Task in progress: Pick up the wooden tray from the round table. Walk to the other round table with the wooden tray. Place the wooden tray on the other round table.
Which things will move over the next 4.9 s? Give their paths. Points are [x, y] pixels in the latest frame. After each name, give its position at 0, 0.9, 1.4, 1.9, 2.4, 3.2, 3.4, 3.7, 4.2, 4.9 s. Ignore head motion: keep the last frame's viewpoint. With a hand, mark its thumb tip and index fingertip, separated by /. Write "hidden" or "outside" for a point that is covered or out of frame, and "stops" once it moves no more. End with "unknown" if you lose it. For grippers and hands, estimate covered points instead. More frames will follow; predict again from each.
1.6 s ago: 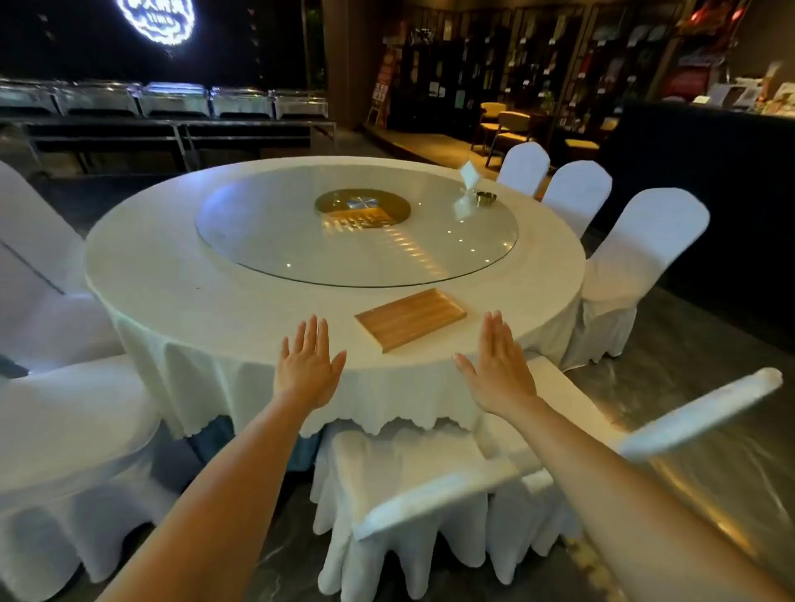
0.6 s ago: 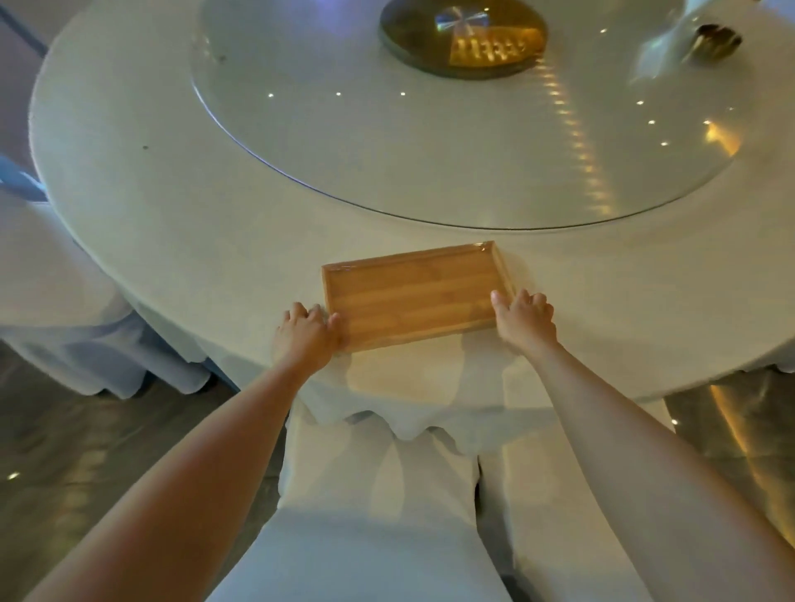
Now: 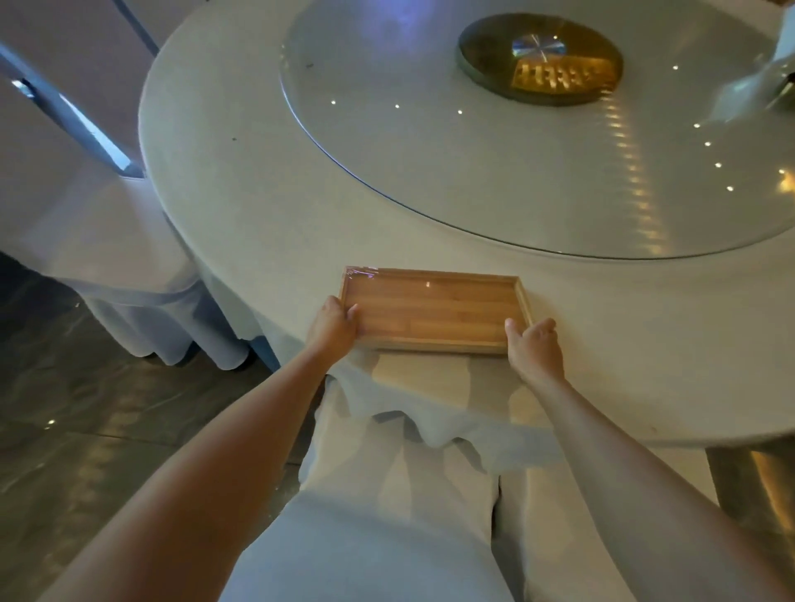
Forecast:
wooden tray: [434, 310] outside outside outside outside outside outside outside outside outside
left hand: [352, 303]/[338, 310] outside outside outside outside outside outside outside outside outside
right hand: [512, 318]/[542, 324] outside outside outside outside outside outside outside outside outside

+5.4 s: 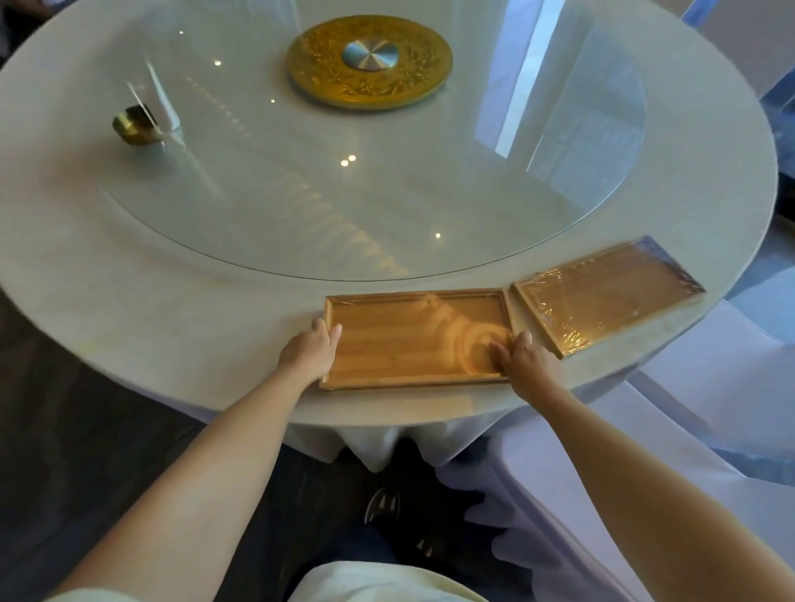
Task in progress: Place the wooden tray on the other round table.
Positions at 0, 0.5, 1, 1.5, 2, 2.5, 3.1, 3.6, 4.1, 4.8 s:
wooden tray: [417, 338] [427, 334] [425, 353] [425, 353] [425, 353] [425, 353] [425, 353] [425, 353] [425, 353] [422, 379]
plastic-wrapped wooden tray: [609, 295] [609, 295] [609, 295] [609, 295] [607, 295] [617, 280] [489, 260] [416, 321] [421, 333] [420, 334]
left hand: [334, 322]/[317, 337] [342, 317]/[326, 329] [325, 301]/[305, 316] [530, 266]/[504, 276] [539, 306]/[513, 326] [551, 278]/[519, 284] [406, 264]/[378, 281] [332, 323]/[312, 340] [340, 333]/[317, 348] [340, 329]/[323, 339]
right hand: [495, 339]/[521, 350] [505, 341]/[528, 355] [530, 311]/[538, 303] [668, 260]/[679, 247] [682, 275]/[691, 277] [690, 277]/[698, 286] [559, 268]/[589, 273] [485, 331]/[511, 328] [492, 344]/[522, 340] [503, 329]/[510, 363]

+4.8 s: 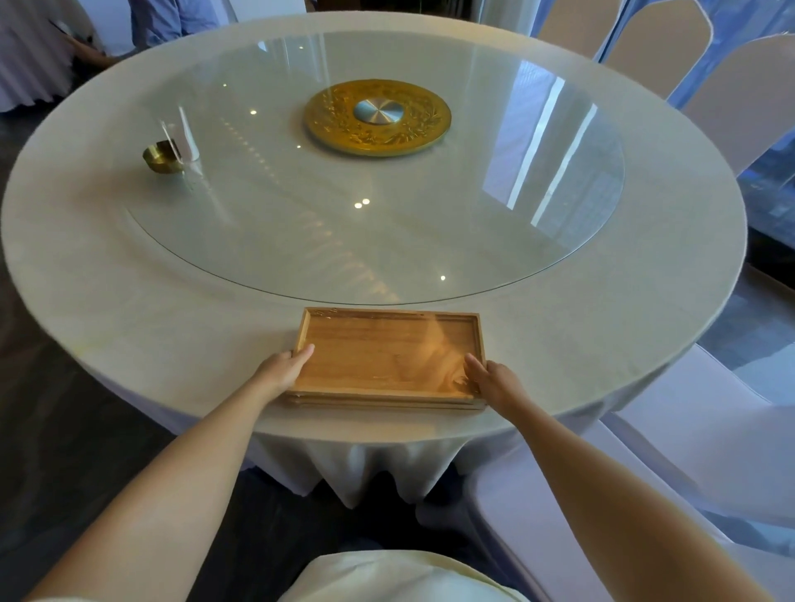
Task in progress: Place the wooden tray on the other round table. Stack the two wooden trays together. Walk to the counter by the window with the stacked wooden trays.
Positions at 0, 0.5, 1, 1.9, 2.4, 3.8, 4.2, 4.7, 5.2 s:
wooden tray: [386, 398] [386, 401] [431, 375] outside hidden hidden hidden hidden hidden
wooden tray: [386, 405] [386, 408] [429, 381] outside hidden hidden hidden hidden hidden
plastic-wrapped wooden tray: [389, 355] [389, 356] [451, 332] hidden hidden hidden hidden hidden hidden
left hand: [314, 344]/[299, 355] [316, 345]/[299, 356] [384, 289]/[376, 306] outside unknown
right hand: [467, 355]/[472, 389] [463, 356]/[469, 387] [529, 368]/[511, 383] unknown

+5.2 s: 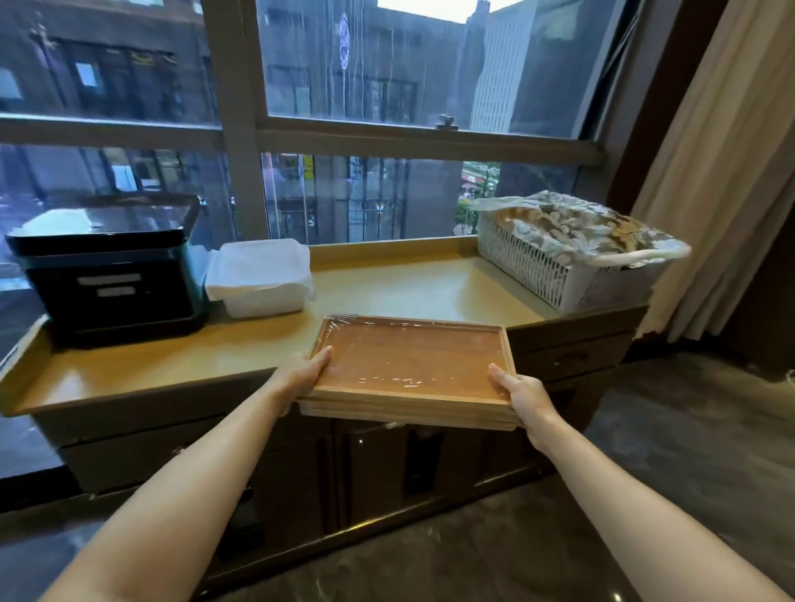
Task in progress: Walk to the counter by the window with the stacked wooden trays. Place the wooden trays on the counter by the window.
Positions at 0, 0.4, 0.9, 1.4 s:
wooden tray: [409, 410] [410, 309] [394, 280] [389, 278]
wooden tray: [409, 420] [411, 314] [395, 284] [390, 281]
plastic-wrapped wooden tray: [412, 360] [409, 279] [388, 259] [384, 260]
left hand: [332, 346]/[332, 370] [355, 273]/[351, 289] [350, 256]/[343, 274] [348, 258]/[344, 275]
right hand: [490, 363]/[483, 378] [459, 274]/[454, 288] [423, 253]/[424, 264] [417, 252]/[416, 263]

